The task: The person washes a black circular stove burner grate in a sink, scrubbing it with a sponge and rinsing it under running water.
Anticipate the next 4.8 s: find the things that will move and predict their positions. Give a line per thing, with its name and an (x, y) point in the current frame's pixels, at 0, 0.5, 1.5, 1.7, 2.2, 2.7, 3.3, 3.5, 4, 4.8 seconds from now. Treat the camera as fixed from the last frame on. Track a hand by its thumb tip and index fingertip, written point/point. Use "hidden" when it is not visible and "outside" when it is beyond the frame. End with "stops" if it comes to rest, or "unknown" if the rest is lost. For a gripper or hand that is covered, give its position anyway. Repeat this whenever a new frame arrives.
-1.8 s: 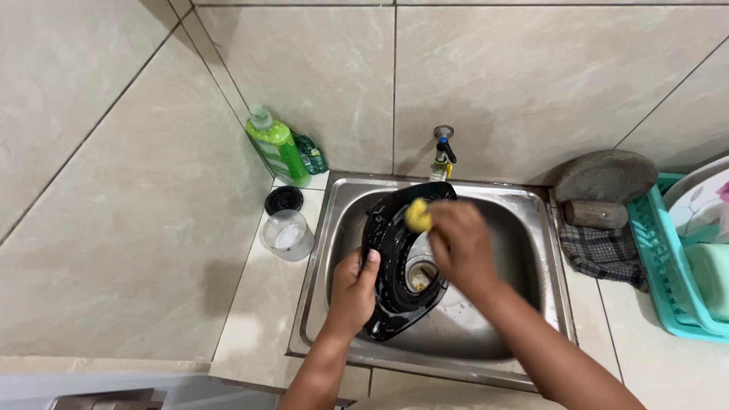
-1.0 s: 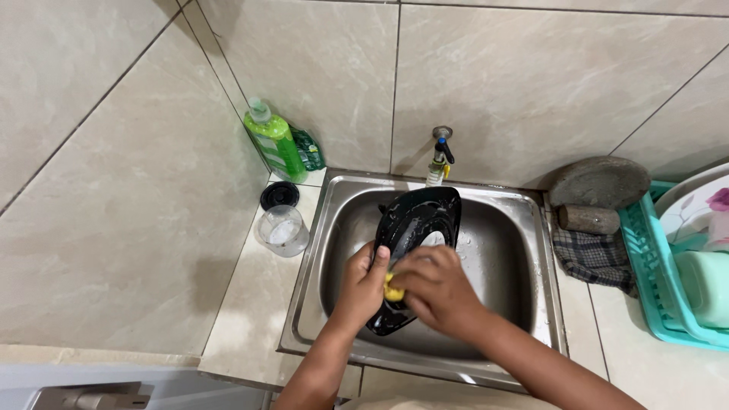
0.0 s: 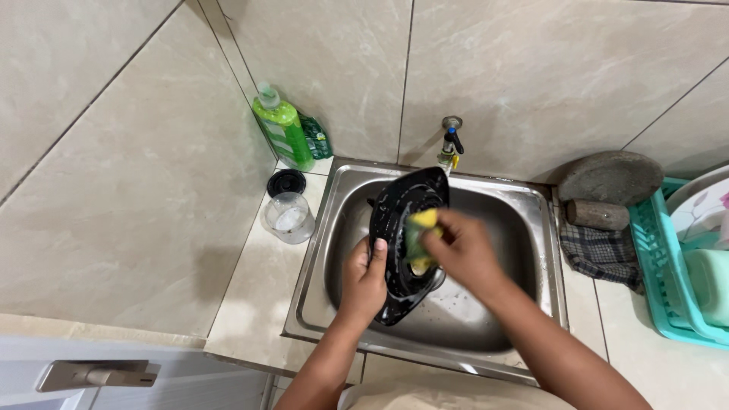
black stove burner grate: (408, 244) (407, 236) (419, 265) (406, 251) (378, 215) (404, 221) (389, 202) (377, 200) (381, 204) (417, 262)
yellow and green sponge: (421, 232) (408, 239) (417, 204) (452, 186) (440, 242) (392, 267) (378, 271) (398, 273) (413, 263) (415, 221)
left hand: (382, 240)/(396, 242) (375, 234)/(391, 239) (378, 254)/(393, 258) (360, 252)/(377, 250) (328, 229)/(343, 209) (376, 227)/(390, 225) (348, 215)/(364, 204) (336, 217)/(353, 205) (341, 229)/(352, 212) (385, 250)/(399, 252)
right hand: (424, 234)/(419, 228) (409, 251)/(412, 236) (429, 220)/(428, 203) (454, 199)/(458, 187) (444, 257)/(441, 244) (402, 280)/(390, 266) (392, 285)/(377, 267) (410, 285)/(396, 272) (419, 271)/(414, 263) (426, 234)/(416, 218)

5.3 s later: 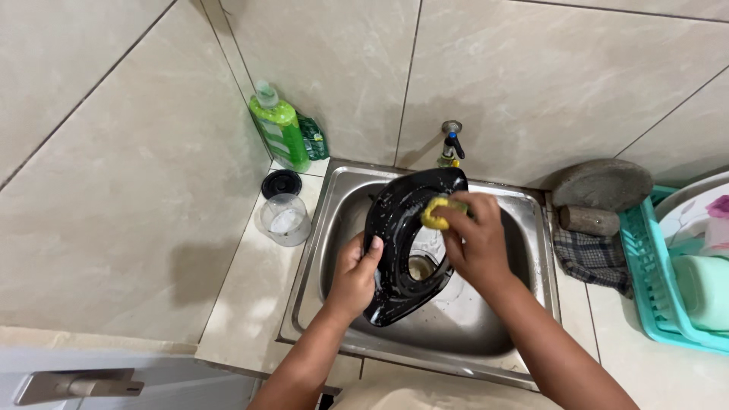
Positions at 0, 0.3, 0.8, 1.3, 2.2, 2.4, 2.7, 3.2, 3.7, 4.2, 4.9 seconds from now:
black stove burner grate: (412, 245) (407, 233) (398, 219) (407, 225) (438, 228) (429, 242) (425, 248) (444, 248) (423, 257) (405, 254) (380, 228)
yellow and green sponge: (440, 213) (410, 260) (430, 253) (464, 221) (481, 199) (476, 210) (468, 216) (453, 229) (491, 210) (459, 214) (434, 237)
left hand: (380, 237)/(396, 236) (366, 229)/(386, 227) (345, 223)/(364, 212) (358, 222)/(376, 214) (426, 266)/(419, 258) (427, 290)/(428, 272) (431, 306)/(433, 292) (394, 259)/(379, 250) (356, 242)/(377, 243) (357, 239)/(371, 232) (347, 234)/(363, 228)
right hand: (446, 226)/(439, 212) (417, 275)/(406, 266) (439, 274)/(429, 263) (474, 237)/(464, 231) (479, 206)/(473, 186) (485, 209)/(458, 205) (482, 213)/(448, 213) (500, 212)/(465, 207) (483, 216)/(474, 211) (455, 231)/(456, 214) (442, 250)/(440, 239)

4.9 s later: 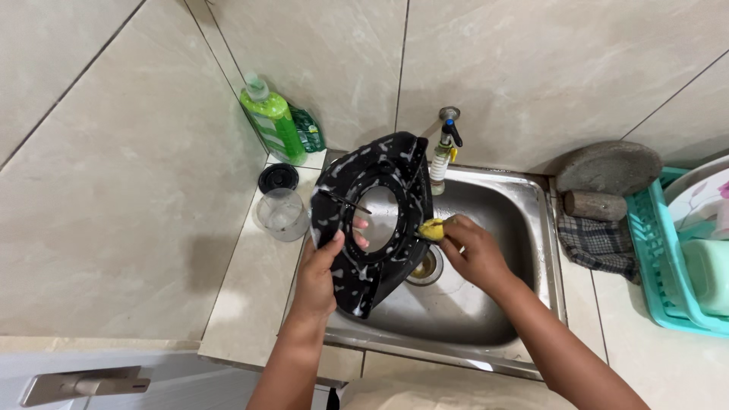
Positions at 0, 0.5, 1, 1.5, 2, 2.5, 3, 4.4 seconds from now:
black stove burner grate: (374, 222) (373, 215) (370, 186) (362, 189) (372, 201) (345, 230) (321, 247) (307, 221)
yellow and green sponge: (432, 229) (430, 213) (413, 262) (405, 254) (406, 240) (398, 241) (402, 208) (387, 249)
left hand: (340, 230)/(357, 223) (342, 230)/(352, 214) (342, 230)/(356, 210) (333, 226)/(344, 207) (347, 230)/(360, 216) (319, 238)/(326, 230) (312, 267)/(312, 253) (294, 246)/(290, 233)
right hand: (440, 241)/(438, 230) (441, 223)/(434, 211) (418, 275)/(410, 262) (410, 267)/(408, 252) (406, 256)/(404, 245) (406, 253)/(394, 243) (401, 210)/(403, 203) (397, 258)/(394, 255)

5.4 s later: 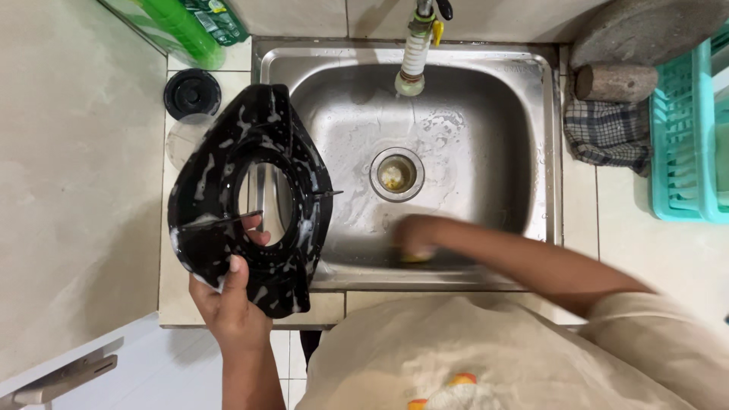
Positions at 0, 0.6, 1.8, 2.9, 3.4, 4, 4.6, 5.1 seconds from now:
black stove burner grate: (253, 202) (246, 201) (276, 171) (268, 181) (250, 166) (146, 244) (128, 244) (157, 223)
yellow and green sponge: (415, 253) hidden (460, 165) (458, 80) (461, 238) (417, 253) (280, 222) (284, 226)
left hand: (237, 254)/(231, 221) (230, 251)/(219, 215) (260, 213)/(256, 185) (247, 219)/(245, 190) (235, 215)/(229, 185) (134, 325)/(118, 273) (120, 331)/(99, 277) (144, 302)/(118, 255)
right hand: (413, 255)/(413, 252) (479, 226)/(477, 222) (465, 174)/(472, 177) (446, 111)/(443, 107) (473, 248)/(476, 243) (413, 257)/(412, 248) (295, 229)/(278, 222) (298, 234)/(285, 233)

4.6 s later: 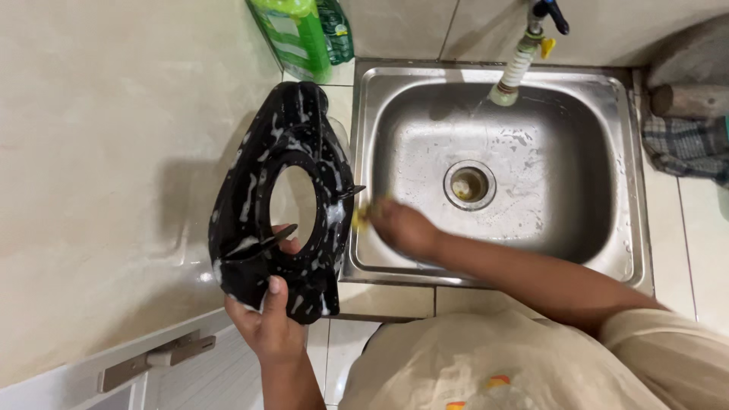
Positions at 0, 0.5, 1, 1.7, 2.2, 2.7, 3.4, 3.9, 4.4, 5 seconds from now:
black stove burner grate: (285, 203) (293, 194) (311, 173) (321, 177) (352, 160) (321, 172) (326, 149) (348, 158) (338, 177) (343, 186)
yellow and green sponge: (363, 215) (367, 209) (361, 113) (433, 56) (589, 76) (397, 97) (400, 116) (548, 115) (402, 137) (453, 126)
left hand: (280, 274)/(257, 231) (289, 256)/(258, 220) (307, 222)/(277, 194) (312, 227)/(293, 195) (338, 209)/(316, 174) (318, 218)/(292, 192) (320, 193)/(295, 166) (338, 192)/(322, 169) (329, 212)/(304, 186) (334, 220)/(324, 198)
right hand: (376, 223)/(362, 215) (379, 227)/(368, 225) (370, 135)/(362, 129) (429, 86)/(425, 71) (569, 95)/(581, 80) (396, 119)/(393, 102) (397, 137)/(394, 123) (539, 134)/(548, 124) (404, 159)/(400, 150) (451, 138)/(452, 121)

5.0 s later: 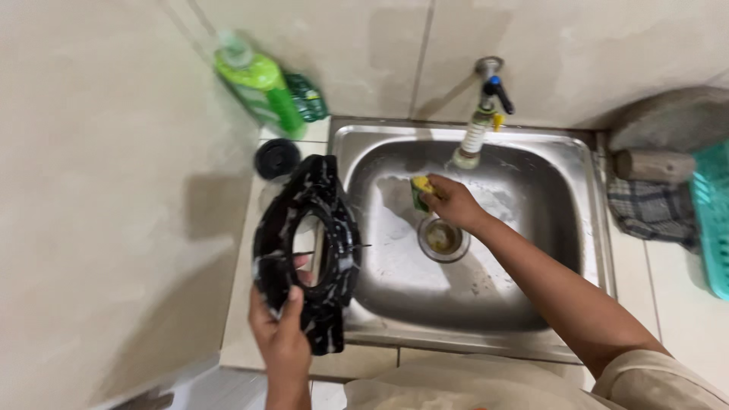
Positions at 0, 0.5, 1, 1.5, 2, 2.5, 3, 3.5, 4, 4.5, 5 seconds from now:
black stove burner grate: (309, 253) (270, 313) (254, 304) (276, 298) (344, 277) (346, 256) (340, 238) (360, 242) (358, 239) (361, 240) (365, 237)
yellow and green sponge: (421, 190) (280, 183) (276, 171) stops
clear plastic cup: (300, 213) (300, 213) (286, 188) (270, 161) stops
white flexible tap nozzle: (473, 139) (473, 139) (473, 139) (473, 139) (473, 139) (473, 139) (473, 139) (480, 132) (502, 146) (510, 148) (501, 153)
left hand: (297, 287)/(290, 263) (250, 359)/(241, 326) (231, 356)/(226, 322) (255, 340)/(241, 309) (317, 303)/(314, 275) (326, 276)/(321, 253) (324, 259)/(319, 238) (345, 264)/(338, 241) (343, 259)/(338, 239) (345, 259)/(342, 241) (351, 255)/(348, 240)
right hand: (423, 197)/(424, 181) (291, 186)/(287, 178) (313, 202)/(313, 186) (343, 202)/(342, 162) (504, 99)/(511, 83) (484, 176)/(472, 173) (488, 158)/(460, 157) (461, 152)/(482, 128) (491, 163)/(496, 134) (505, 171)/(502, 143) (504, 181)/(506, 158)

